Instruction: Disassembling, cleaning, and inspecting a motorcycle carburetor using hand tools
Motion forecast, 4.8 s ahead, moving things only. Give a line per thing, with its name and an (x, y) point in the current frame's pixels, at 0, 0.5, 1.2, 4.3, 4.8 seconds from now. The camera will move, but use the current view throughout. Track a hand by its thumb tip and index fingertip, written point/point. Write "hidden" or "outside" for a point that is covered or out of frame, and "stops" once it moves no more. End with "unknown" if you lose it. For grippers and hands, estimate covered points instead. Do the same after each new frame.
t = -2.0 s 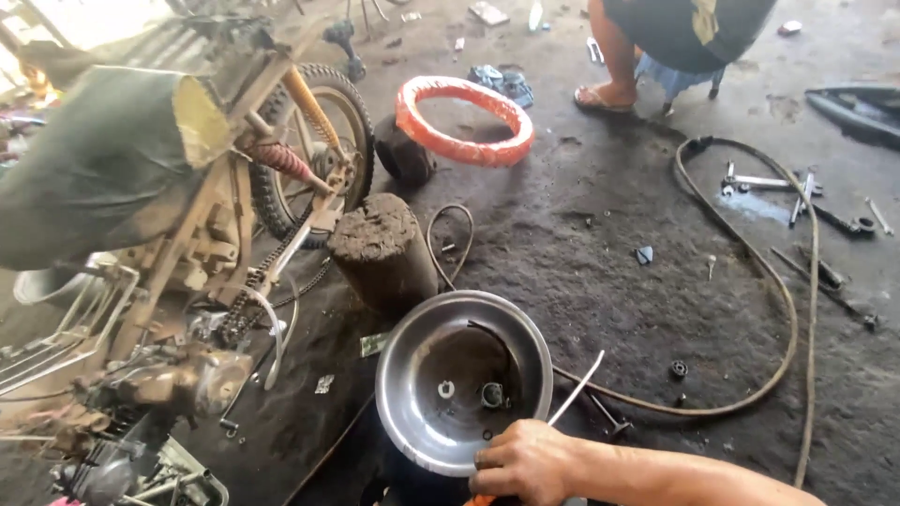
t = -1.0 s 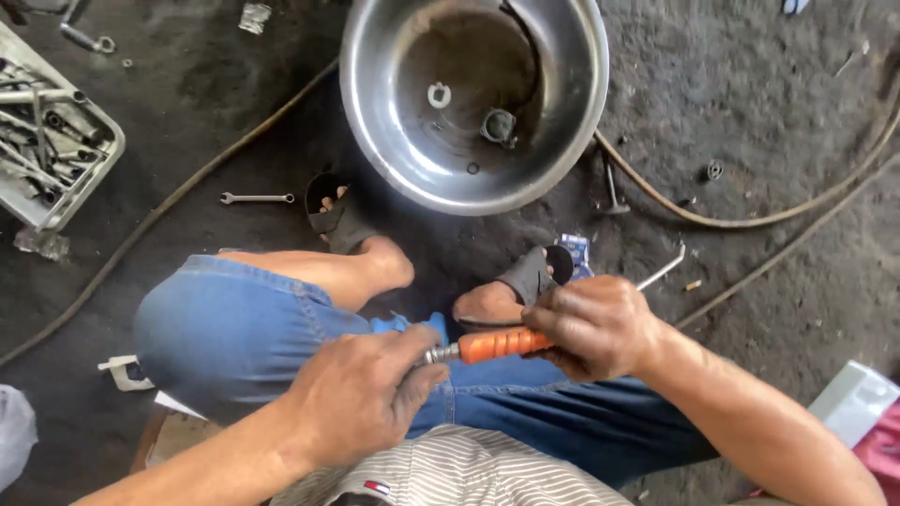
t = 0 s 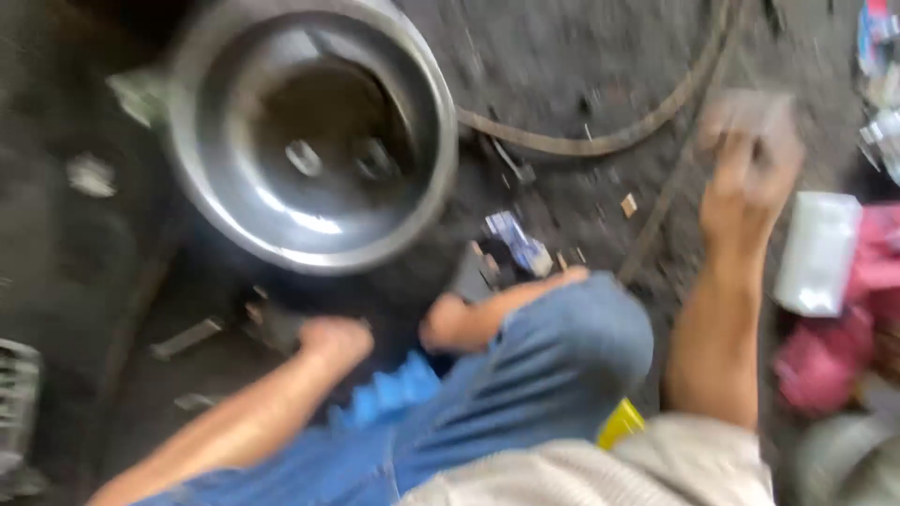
orange air blow gun with long nozzle: outside outside (311, 493) hidden hidden
metal carburetor body: hidden hidden outside (831, 308) (817, 466)
long brown air hose: (148, 288) outside (728, 207) stops
left hand: (366, 326)/(361, 337) outside outside unknown
right hand: (710, 138)/(707, 128) (504, 251)/(498, 251) (512, 139)/(502, 143) (849, 346)/(835, 288) (828, 479)/(817, 430)

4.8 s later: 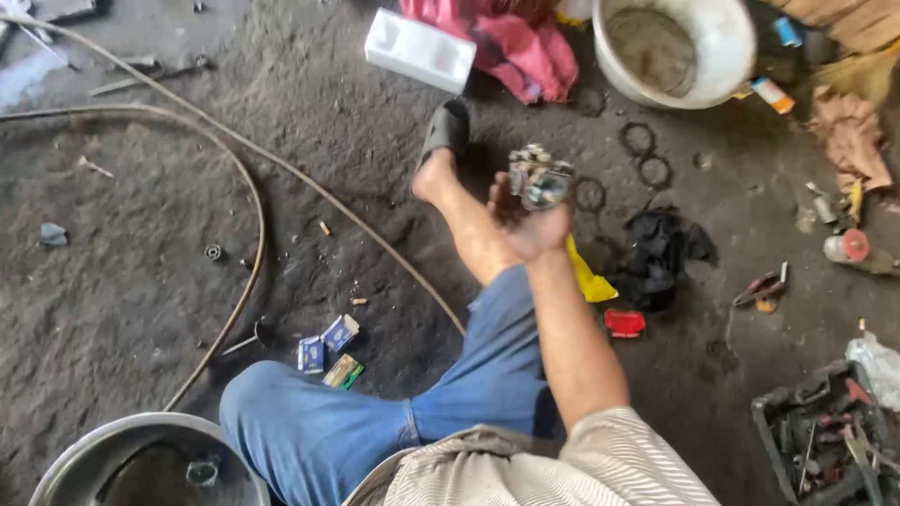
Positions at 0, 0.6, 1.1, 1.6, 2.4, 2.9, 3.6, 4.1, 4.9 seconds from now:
orange air blow gun with long nozzle: hidden (374, 377) (400, 295) (418, 279) (417, 298) (421, 301) (406, 313) (426, 310) (421, 314)
metal carburetor body: (539, 179) (451, 152) (465, 152) (475, 145) (477, 160) stops
right hand: (551, 172)/(507, 172) (477, 137)/(444, 137) (490, 140)/(463, 144) (495, 129)/(479, 133) (492, 158)/(460, 154) (486, 148)/(456, 146) (500, 134)/(461, 137) (495, 141)/(461, 149) (499, 140)/(466, 143)

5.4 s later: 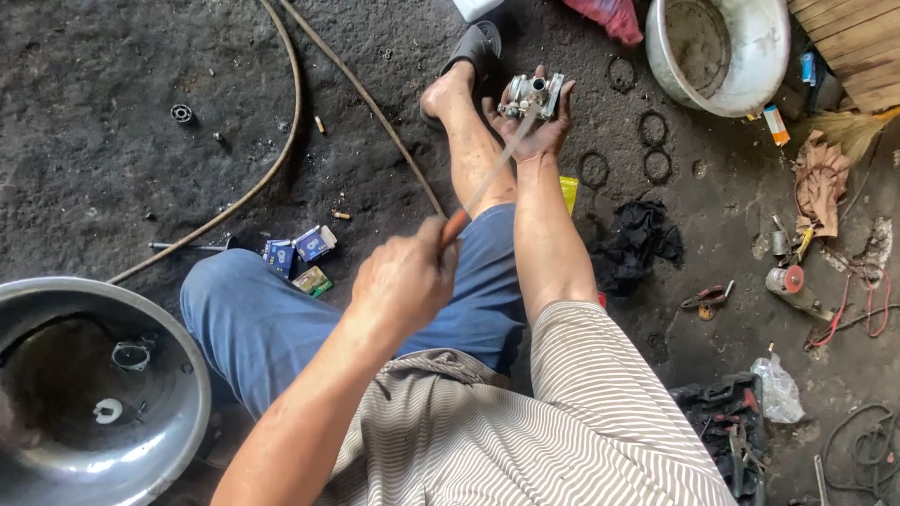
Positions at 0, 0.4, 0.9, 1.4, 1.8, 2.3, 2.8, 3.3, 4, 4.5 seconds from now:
orange air blow gun with long nozzle: (454, 225) (462, 216) (475, 220) (469, 220) (464, 224) (442, 240) (435, 237) (431, 231) (441, 241) (427, 232)
metal carburetor body: (532, 96) (522, 94) (524, 93) (524, 94) (520, 94) (542, 99) (534, 103) (529, 106) (522, 105) (517, 111)
left hand: (457, 240)/(442, 238) (465, 231)/(449, 232) (478, 234)/(460, 231) (471, 238)/(455, 229) (465, 243)/(449, 236) (446, 255)/(432, 249) (437, 251)/(429, 246) (436, 244)/(426, 241) (442, 255)/(431, 247) (432, 248)/(424, 235)
right hand: (573, 83)/(540, 68) (562, 76)/(519, 71) (562, 79)/(519, 72) (562, 81)/(523, 72) (557, 80)/(520, 73) (559, 99)/(533, 79) (559, 94)/(516, 79) (560, 88)/(523, 85) (561, 87)/(524, 76) (557, 91)/(521, 78)

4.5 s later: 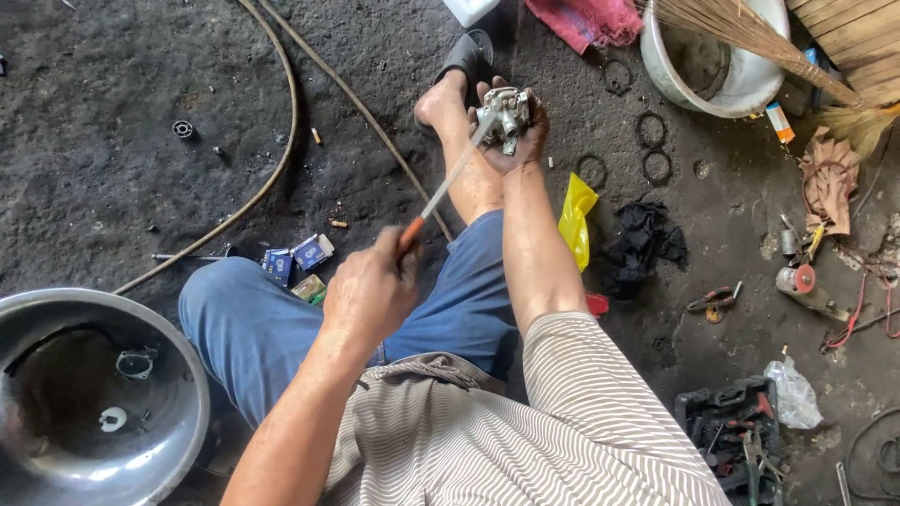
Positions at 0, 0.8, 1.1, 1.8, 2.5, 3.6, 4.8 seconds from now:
orange air blow gun with long nozzle: (411, 233) (411, 237) (397, 240) (386, 250) (387, 248) (405, 240) outside
metal carburetor body: (506, 115) (510, 117) (506, 121) (500, 114) (493, 105) (486, 91) (90, 274)
left hand: (415, 250)/(409, 237) (414, 257)/(408, 246) (399, 259)/(397, 245) (394, 265)/(391, 246) (391, 268)/(386, 263) (396, 266)/(402, 248) outside
right hand: (544, 94)/(509, 83) (537, 94)/(504, 81) (538, 95)/(507, 83) (516, 100)/(508, 73) (460, 121)/(516, 60) (451, 107)/(498, 77) (153, 298)/(106, 277)

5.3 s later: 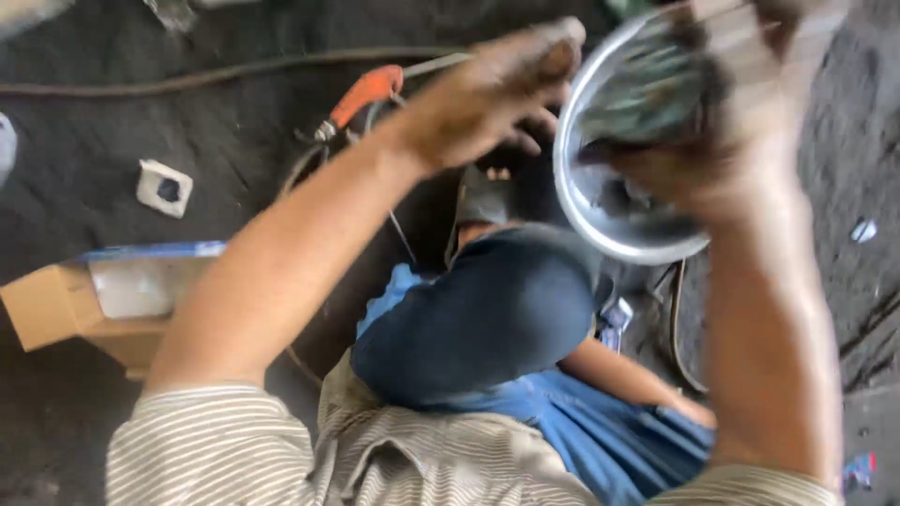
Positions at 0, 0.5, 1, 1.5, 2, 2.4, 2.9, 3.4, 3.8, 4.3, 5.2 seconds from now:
metal carburetor body: (650, 96) (591, 64) (595, 160) (635, 161) (691, 155) (761, 181) (823, 220) (832, 218) (834, 226) (754, 221) (696, 120)
red-handled pliers: (321, 175) (321, 175) (321, 175) (321, 175) (198, 104) (662, 88) (680, 133) (647, 113) (628, 138) (420, 129) hidden
small brass jet: hidden hidden hidden hidden hidden hidden (817, 197) (766, 167) hidden hidden hidden
left hand: (545, 74)/(571, 39) (609, 25)/(614, 50) (436, 96)/(434, 72) (334, 219)/(322, 206) (285, 147)/(300, 118) (660, 154)/(673, 121) (693, 199)/(688, 169) (656, 162)/(641, 143) (633, 191)/(625, 175) (439, 156)/(414, 142) (700, 116)/(674, 113)
right hand: (587, 144)/(685, 24) (684, 84)/(688, 40) (643, 129)/(594, 125) (719, 181)/(674, 144) (772, 164)/(727, 128) (831, 206)/(786, 183) (886, 233)/(848, 218) (886, 211)/(855, 216) (834, 207)/(840, 230) (802, 213)/(774, 219) (716, 114)/(709, 113)

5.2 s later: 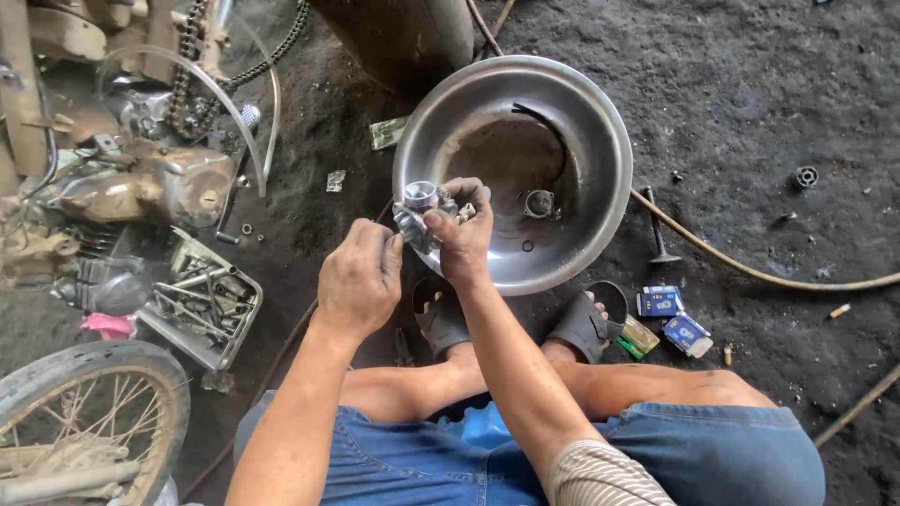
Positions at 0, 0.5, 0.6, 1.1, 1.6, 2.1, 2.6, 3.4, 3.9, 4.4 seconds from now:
metal carburetor body: (426, 215) (431, 214) (430, 213) (427, 216) (432, 214) (433, 213) (463, 200) (568, 185) (616, 191) (551, 221)
red-handled pliers: hidden hidden hidden hidden hidden hidden hidden hidden (421, 366) (405, 344)
left hand: (394, 237)/(388, 244) (396, 229)/(394, 247) (397, 230)/(395, 241) (397, 234)/(393, 243) (405, 236)/(400, 244) (399, 233)/(397, 246) (380, 229)/(386, 260) (358, 289)/(344, 268) (394, 449)/(379, 451) (431, 379)/(410, 360)
right hand: (417, 212)/(443, 190) (421, 211)/(446, 189) (420, 210)/(445, 190) (419, 211)/(443, 192) (422, 213)/(448, 190) (424, 212)/(449, 190) (454, 181)/(475, 176) (611, 167)/(582, 158) (631, 169)/(612, 167) (589, 199)/(549, 197)

